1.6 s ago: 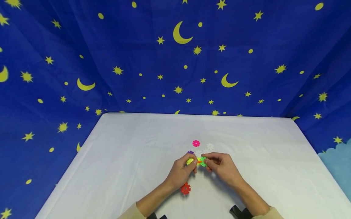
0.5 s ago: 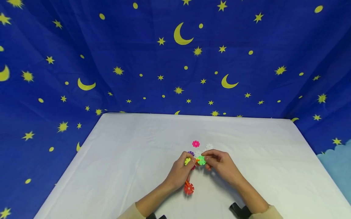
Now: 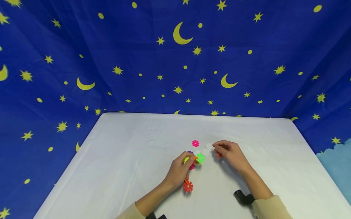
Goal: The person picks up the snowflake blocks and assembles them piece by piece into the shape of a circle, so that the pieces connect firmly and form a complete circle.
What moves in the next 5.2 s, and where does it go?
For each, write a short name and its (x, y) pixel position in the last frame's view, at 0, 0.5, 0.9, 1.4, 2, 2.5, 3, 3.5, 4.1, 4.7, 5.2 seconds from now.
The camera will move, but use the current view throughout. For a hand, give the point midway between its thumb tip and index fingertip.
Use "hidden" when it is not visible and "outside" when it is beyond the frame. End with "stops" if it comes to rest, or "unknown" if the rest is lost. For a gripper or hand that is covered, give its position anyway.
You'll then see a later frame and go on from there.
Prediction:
multicolored snowflake block chain: (187, 175) (187, 175) (187, 175) (187, 175) (186, 176) (185, 176) (184, 177) (185, 178) (186, 182) stops
white snowflake block: (209, 147) (209, 147) (210, 147) (212, 151) (214, 154) (212, 157) (210, 157) (207, 158) (205, 159) stops
left hand: (193, 159) (193, 159) (193, 159) (193, 159) (194, 155) (191, 153) (190, 152) (193, 154) (194, 156) (194, 154) (193, 156)
right hand: (213, 147) (209, 144) (208, 148) (211, 151) (212, 155) (210, 160) (208, 160) (205, 161) stops

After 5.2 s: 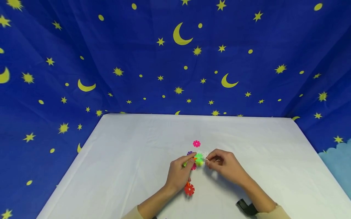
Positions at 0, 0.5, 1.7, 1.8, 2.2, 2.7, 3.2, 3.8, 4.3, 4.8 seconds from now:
right hand: (205, 162) (205, 163) (210, 160) (211, 161) (212, 156) (212, 158) (209, 159) (207, 160) stops

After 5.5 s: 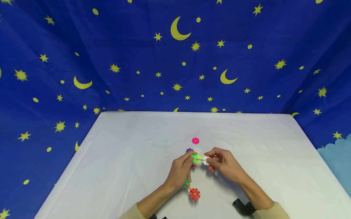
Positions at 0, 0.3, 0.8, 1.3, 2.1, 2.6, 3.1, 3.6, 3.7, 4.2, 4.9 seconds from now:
multicolored snowflake block chain: (187, 184) (184, 181) (182, 181) (181, 180) (181, 180) (181, 181) (182, 181) (182, 182) (182, 182) (183, 183) (184, 184)
light green snowflake block: (196, 159) (192, 158) (189, 157) (188, 156) (188, 156) (186, 155) (183, 154) (183, 155) (183, 155) (184, 155) (183, 159)
white snowflake block: (200, 159) (198, 158) (195, 156) (193, 155) (193, 155) (192, 154) (191, 154) (191, 155) (191, 155) hidden hidden
white snowflake block: (206, 160) (204, 157) (201, 156) (200, 154) (200, 154) stops
yellow snowflake block: (199, 158) (199, 158) (199, 158) (199, 158) (198, 161) (203, 157) (206, 156) (205, 157) stops
left hand: (195, 156) (192, 155) (189, 153) (188, 153) (189, 153) (189, 153) (189, 154) (190, 154) stops
right hand: (205, 159) (203, 156) (202, 152) (200, 155) (200, 161) (202, 158) (206, 158) (205, 159) (205, 159) stops

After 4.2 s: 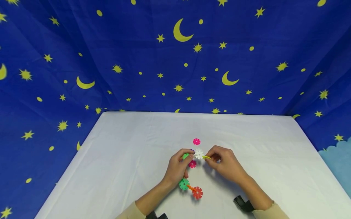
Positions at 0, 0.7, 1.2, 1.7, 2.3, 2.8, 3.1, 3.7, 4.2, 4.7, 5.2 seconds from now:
yellow snowflake block: (206, 158) (204, 158) (203, 156) (200, 154) stops
white snowflake block: (198, 151) (198, 151) (198, 151) (198, 151) (199, 150) (202, 151) (204, 152) (209, 156) (206, 160) stops
right hand: (205, 160) (204, 161) (204, 159) (204, 156) (200, 151) (202, 153) (203, 153) (207, 156) (205, 158) (205, 159) (204, 155)

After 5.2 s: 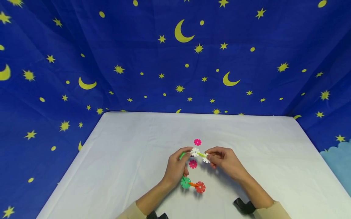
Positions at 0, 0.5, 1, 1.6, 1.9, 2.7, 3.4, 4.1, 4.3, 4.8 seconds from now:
yellow snowflake block: (201, 155) (197, 151) (197, 151) (197, 151) (196, 150) (195, 150) (196, 151) (196, 153) (197, 154) (195, 151)
white snowflake block: (206, 158) (203, 154) (203, 154) (203, 153) (202, 152) (201, 151) (202, 152) (203, 153) (203, 154) (201, 152)
pink snowflake block: (193, 164) (193, 164) (193, 164) (199, 165) (205, 160) (207, 156) stops
right hand: (205, 155) (203, 156) (194, 162) (197, 166) (204, 163) (207, 160) stops

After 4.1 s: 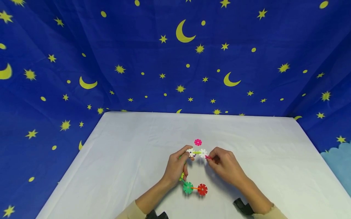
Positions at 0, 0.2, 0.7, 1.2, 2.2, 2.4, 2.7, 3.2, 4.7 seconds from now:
multicolored snowflake block chain: (185, 183) (185, 183) (185, 180) (182, 179) stops
white snowflake block: (191, 153) (191, 153) (190, 151) (191, 154) (182, 152) hidden hidden hidden hidden
yellow snowflake block: (197, 153) (198, 154) (196, 151) (196, 153) (190, 151) stops
white snowflake block: (203, 153) (204, 154) (202, 152) (201, 152) (195, 150) (192, 149) stops
pink snowflake block: (208, 157) (208, 158) (207, 156) (207, 156) (201, 154) (199, 151) stops
purple snowflake block: (192, 154) (192, 154) (192, 154) (192, 154) (192, 154) (192, 154) (192, 154) (192, 154) (207, 155)
right hand: (208, 161) (207, 160) (205, 159) (206, 159) (203, 159) (203, 158) (200, 156) (194, 155) (205, 154)

